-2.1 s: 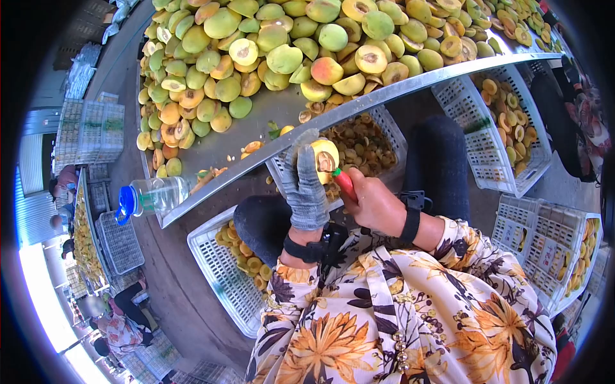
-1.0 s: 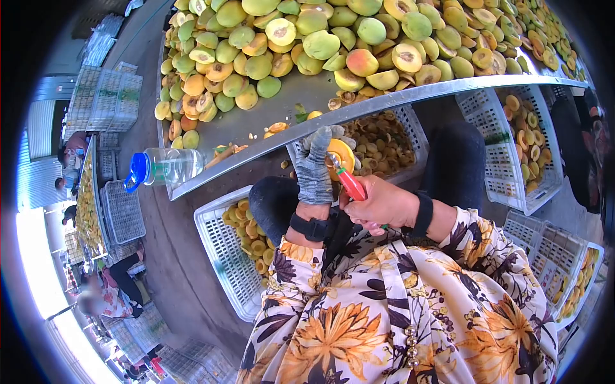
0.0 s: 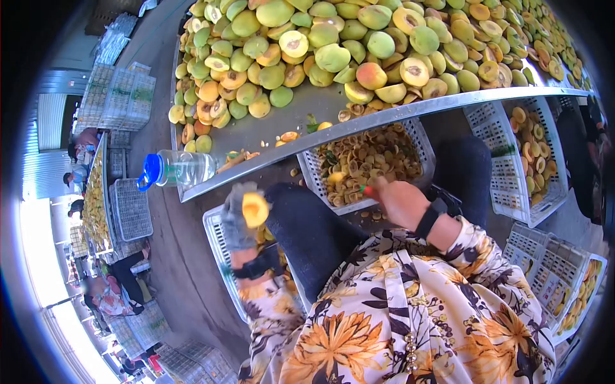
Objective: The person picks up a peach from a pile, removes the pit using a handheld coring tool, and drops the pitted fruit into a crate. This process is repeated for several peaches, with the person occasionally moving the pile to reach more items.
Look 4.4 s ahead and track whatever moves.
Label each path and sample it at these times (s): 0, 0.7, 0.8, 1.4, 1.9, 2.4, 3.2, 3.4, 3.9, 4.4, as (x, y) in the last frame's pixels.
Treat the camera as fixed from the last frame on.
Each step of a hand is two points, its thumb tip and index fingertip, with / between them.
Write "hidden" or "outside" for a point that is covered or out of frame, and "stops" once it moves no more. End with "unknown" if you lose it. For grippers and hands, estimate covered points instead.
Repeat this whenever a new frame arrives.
red-handled coring tool: (371, 192) (543, 129) (581, 131) hidden (526, 129) (471, 134) (387, 221) (387, 219) (377, 221) (373, 222)
left hand: (244, 192)/(247, 188) (426, 138)/(421, 131) (434, 153)/(431, 143) (511, 155)/(505, 119) (446, 166)/(477, 164) (498, 244)/(490, 239) (313, 113)/(355, 111) (322, 118)/(354, 120) (368, 164)/(356, 155) (339, 171)/(341, 170)
right hand: (376, 202)/(374, 193) (526, 126)/(519, 122) (569, 125)/(562, 123) unknown

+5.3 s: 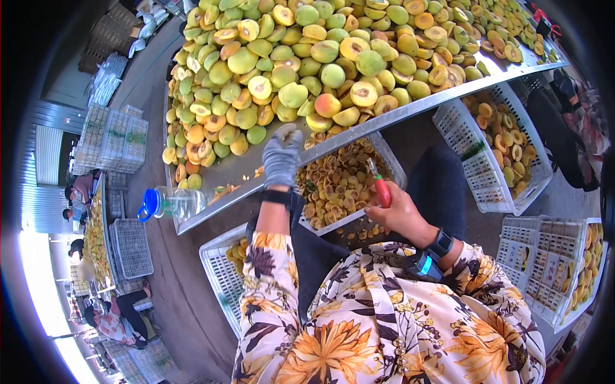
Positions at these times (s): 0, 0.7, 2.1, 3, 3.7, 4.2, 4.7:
red-handled coring tool: (381, 189) (446, 202) (351, 197) (356, 215) (353, 207) (347, 216) (348, 204)
yellow-green peach half: hidden (274, 81) (326, 189) (342, 192) (333, 193) (332, 198) (334, 183)
left hand: (298, 133)/(293, 131) (277, 79)/(269, 68) (296, 179)/(310, 167) (330, 173)/(337, 169) (321, 166)/(337, 169) (329, 171)/(336, 174) (314, 164)/(329, 160)
right hand: (367, 211)/(375, 192) (433, 216)/(437, 204) (343, 209)/(351, 190) (357, 230)/(359, 217) (358, 223)/(358, 210) (354, 231)/(353, 219) (348, 222)/(350, 210)

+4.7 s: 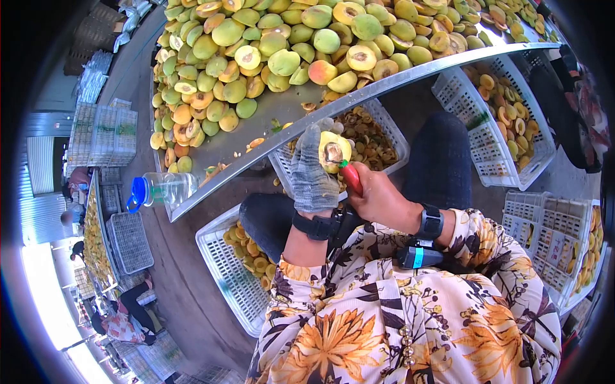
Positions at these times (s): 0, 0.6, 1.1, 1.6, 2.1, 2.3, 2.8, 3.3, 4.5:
red-handled coring tool: (350, 175) (346, 190) (339, 191) (345, 166) (364, 155) (388, 153) (356, 131) (350, 157) (345, 171)
yellow-green peach half: (333, 152) (333, 169) (330, 164) (259, 182) hidden hidden hidden hidden hidden
red-blushed peach half: (322, 72) (322, 72) (322, 72) (322, 72) (322, 72) (323, 72) (329, 136) (319, 147) (328, 152)
left hand: (310, 131)/(327, 126) (324, 140)/(338, 144) (318, 138)/(332, 142) (233, 171)/(249, 161) (286, 85)/(272, 81) (336, 62)/(312, 63) (302, 117)/(308, 106) (291, 136)/(298, 128) (309, 124)/(323, 124)
right hand: (351, 195)/(352, 182) (351, 210)/(350, 199) (342, 224)/(335, 219) (356, 176)/(355, 168) (367, 169)/(365, 155) (385, 167)/(388, 156) (338, 149)/(342, 135) (342, 174)/(349, 152) (350, 186)/(349, 171)

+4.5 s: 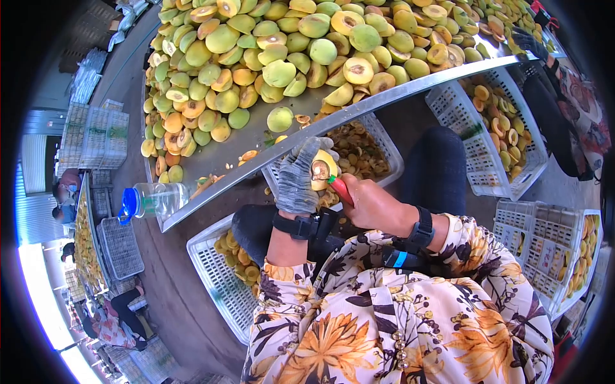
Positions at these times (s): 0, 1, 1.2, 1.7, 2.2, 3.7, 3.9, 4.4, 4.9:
red-handled coring tool: (339, 188) (335, 187) (339, 177) (347, 177) (344, 180) (334, 205) (333, 207) (328, 208) (338, 174)
red-blushed peach half: (323, 170) (319, 170) (314, 158) (329, 154) (334, 155) (320, 189) (321, 186) (318, 184) (286, 182)
left hand: (305, 141)/(319, 140) (306, 142)/(320, 143) (286, 141)/(305, 135) (309, 147)/(313, 132) (318, 143)/(322, 135) (321, 163)/(329, 164) (317, 163)/(321, 159) (309, 164)/(321, 162) (252, 169)/(282, 161)
right hand: (345, 203)/(343, 188) (342, 204)/(339, 188) (336, 194)/(341, 180) (346, 196)/(352, 184) (344, 200)/(347, 186) (341, 220)/(339, 211) (339, 229)/(336, 223) (330, 237)/(323, 234) (335, 194)/(336, 183)

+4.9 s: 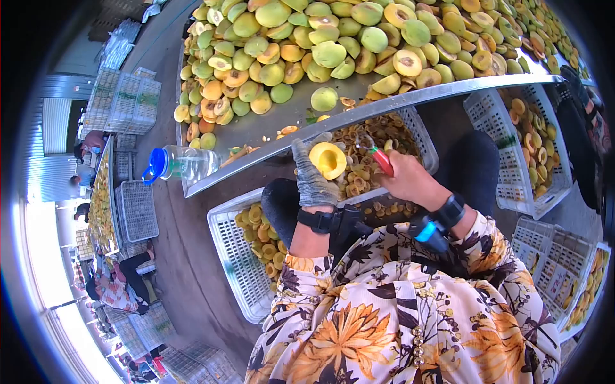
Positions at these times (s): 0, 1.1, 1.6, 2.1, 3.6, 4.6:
red-handled coring tool: (381, 159) (418, 159) (373, 172) (376, 185) (370, 170) (445, 130)
green peach half: (324, 99) (330, 99) (350, 152) (359, 163) (314, 161) hidden
yellow peach half: (386, 84) (386, 84) (386, 84) (386, 84) (386, 84) (387, 97)
left hand: (293, 143)/(324, 139) (336, 92)/(332, 84) (318, 125)/(349, 124) (356, 125)/(373, 140) (285, 139)/(314, 138) (395, 111)/(395, 90)
right hand: (375, 178)/(376, 168) (410, 176)/(418, 147) (373, 187)/(380, 174) (379, 200)/(377, 188) (371, 188)/(368, 188) (430, 141)/(429, 128)

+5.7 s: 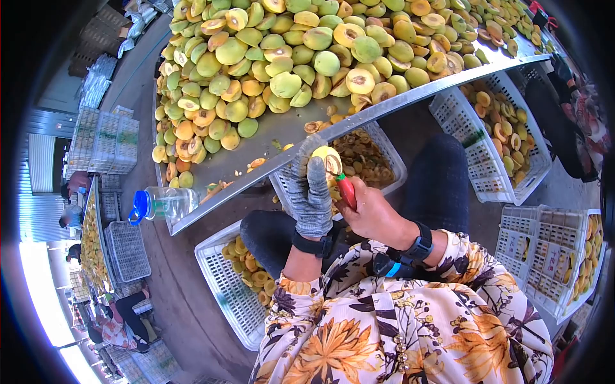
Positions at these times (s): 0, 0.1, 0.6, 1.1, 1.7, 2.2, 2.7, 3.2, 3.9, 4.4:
red-handled coring tool: (346, 189) (343, 194) (337, 188) (329, 201) (324, 205) (336, 196) (382, 169) (412, 133) (353, 188) (344, 200)
yellow peach half: (327, 163) (326, 168) (322, 164) (318, 178) (315, 180) (273, 175) hidden hidden hidden hidden
yellow-orange peach half: (359, 81) (359, 81) (359, 81) (359, 81) (359, 81) (359, 81) (359, 81) (362, 110) (331, 168) (330, 180)
left hand: (315, 161)/(309, 143) (309, 158)/(310, 144) (303, 157)/(304, 143) (305, 156)/(321, 151) (298, 160)/(320, 154) (247, 169)/(258, 159) (324, 96)/(304, 87) (365, 106)/(350, 96) (305, 153)/(317, 150) (324, 147)/(335, 154)
right hand: (341, 208)/(346, 192) (341, 212)/(343, 196) (333, 207)/(333, 189) (332, 219)/(330, 207) (324, 234)/(319, 231) (342, 207)/(339, 203) (377, 181)/(380, 171) (396, 144)/(402, 131) (348, 202)/(355, 188) (347, 213)/(346, 203)

